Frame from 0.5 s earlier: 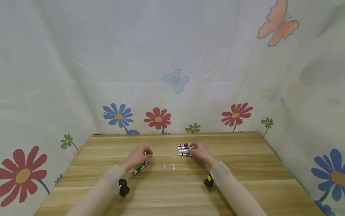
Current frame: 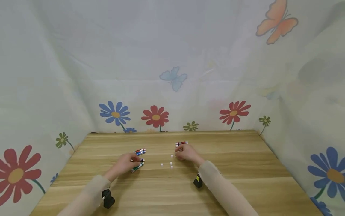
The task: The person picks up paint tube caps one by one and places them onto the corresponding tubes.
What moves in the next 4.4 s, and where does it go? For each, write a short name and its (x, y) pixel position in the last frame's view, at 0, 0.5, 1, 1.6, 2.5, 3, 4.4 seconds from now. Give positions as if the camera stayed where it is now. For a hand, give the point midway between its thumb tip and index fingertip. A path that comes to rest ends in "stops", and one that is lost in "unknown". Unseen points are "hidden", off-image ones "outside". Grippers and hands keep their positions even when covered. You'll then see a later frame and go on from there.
green paint tube: (138, 167) (139, 166) (140, 167) (139, 157) (151, 140) (160, 141) (169, 149)
small white tube cap: (172, 155) (171, 156) (171, 156) (172, 150) (175, 138) (174, 140) (179, 148)
left hand: (139, 161) (137, 167) (137, 167) (138, 157) (150, 140) (159, 143) (169, 149)
right hand: (173, 152) (168, 155) (167, 155) (169, 148) (171, 138) (170, 140) (175, 147)

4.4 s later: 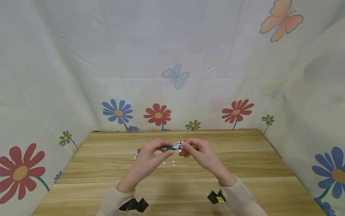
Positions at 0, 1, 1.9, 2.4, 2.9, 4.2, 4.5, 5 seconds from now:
green paint tube: (171, 148) (172, 145) (175, 149) (177, 150) (178, 151) (188, 146) (188, 148) (186, 153)
left hand: (172, 148) (171, 143) (172, 150) (170, 152) (174, 154) (179, 148) (178, 149) (177, 153)
right hand: (178, 146) (178, 145) (180, 147) (179, 147) (181, 148) (191, 145) (190, 148) (190, 153)

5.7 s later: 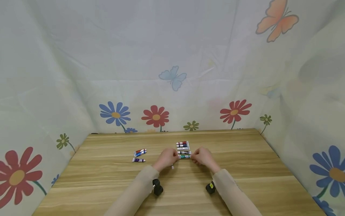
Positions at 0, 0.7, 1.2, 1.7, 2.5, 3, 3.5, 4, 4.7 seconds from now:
purple paint tube: (139, 160) (139, 160) (139, 160) (139, 160) (139, 160) (142, 159) (141, 162) (140, 162) (139, 144)
small white tube cap: (173, 167) (173, 167) (173, 167) (173, 167) (173, 167) (173, 167) (172, 168) (173, 161) (176, 152)
left hand: (175, 157) (174, 156) (164, 152) (143, 152) (136, 158) (138, 159) (137, 161) (137, 162) (137, 145)
right hand: (188, 157) (188, 157) (189, 158) (185, 161) (172, 166) (168, 167) (168, 168) (170, 167) (172, 151)

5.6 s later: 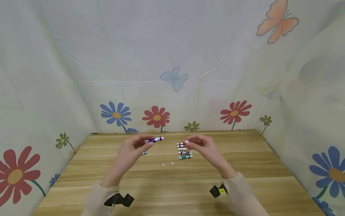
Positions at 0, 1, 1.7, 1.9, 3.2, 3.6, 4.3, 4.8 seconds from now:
purple paint tube: (155, 140) (172, 148) (172, 150) (172, 150) (173, 152) (173, 153) (168, 148) (171, 151)
small white tube cap: (187, 142) (183, 148) (183, 149) (183, 149) (184, 151) (184, 153) (179, 148) (182, 150)
left hand: (150, 140) (167, 148) (168, 149) (168, 150) (169, 151) (170, 152) (164, 149) (168, 151)
right hand: (182, 141) (179, 147) (179, 148) stops

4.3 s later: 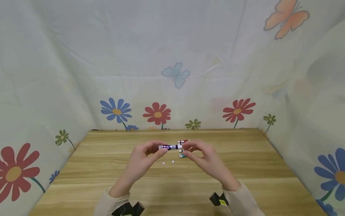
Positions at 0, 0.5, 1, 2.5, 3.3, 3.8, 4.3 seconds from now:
purple paint tube: (169, 147) (172, 150) (174, 152) (186, 150) (188, 157) stops
small white tube cap: (180, 146) (183, 149) (184, 150) (194, 149) (194, 155) (194, 158) (194, 159)
left hand: (165, 148) (169, 150) (171, 152) (178, 149) (178, 155) (179, 159) (179, 158)
right hand: (179, 150) (180, 149) (180, 150) (190, 148) (191, 154) (191, 156) (191, 157)

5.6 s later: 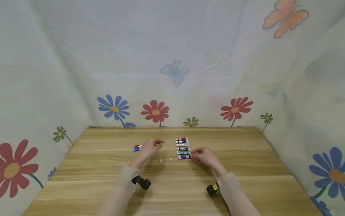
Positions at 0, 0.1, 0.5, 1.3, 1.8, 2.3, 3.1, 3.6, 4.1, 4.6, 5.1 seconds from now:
blue paint tube: (136, 149) (136, 149) (136, 149) (141, 150) (143, 155) (144, 159) (144, 165) (143, 161) (140, 144) (147, 141) (159, 146)
small white tube cap: (170, 159) (170, 159) (170, 159) (170, 159) hidden hidden hidden hidden (188, 145) (188, 141) (180, 143)
left hand: (161, 142) (155, 140) (141, 142) (138, 149) (140, 154) (140, 159) (140, 164) (140, 159) (138, 146) (145, 142) (157, 144)
right hand: (187, 154) (187, 154) (180, 156) (166, 160) (164, 161) (167, 160) (172, 161) (178, 153) (184, 144) (183, 140) (176, 143)

